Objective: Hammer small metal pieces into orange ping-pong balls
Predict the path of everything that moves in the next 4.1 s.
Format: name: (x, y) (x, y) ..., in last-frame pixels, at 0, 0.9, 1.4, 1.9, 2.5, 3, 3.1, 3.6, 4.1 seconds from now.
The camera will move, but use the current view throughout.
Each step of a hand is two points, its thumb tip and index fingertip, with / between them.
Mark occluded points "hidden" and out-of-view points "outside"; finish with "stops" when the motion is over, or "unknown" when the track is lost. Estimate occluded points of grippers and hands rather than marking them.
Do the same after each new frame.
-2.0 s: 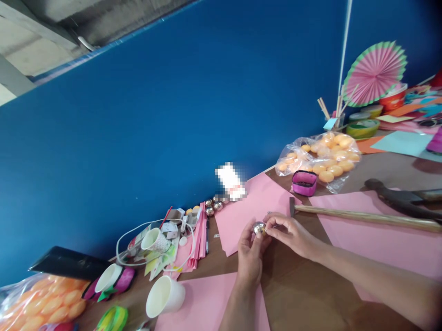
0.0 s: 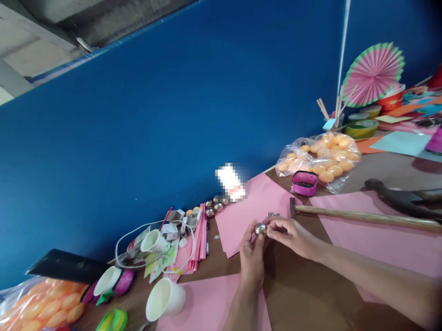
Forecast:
right hand: (221, 232)/(223, 239) (221, 232)/(222, 236) (220, 231)/(221, 231) (221, 238)/(213, 226) (219, 239)/(213, 227) (219, 234)/(213, 221) (220, 233)/(213, 221) (221, 237)/(213, 222) (222, 239)/(214, 226)

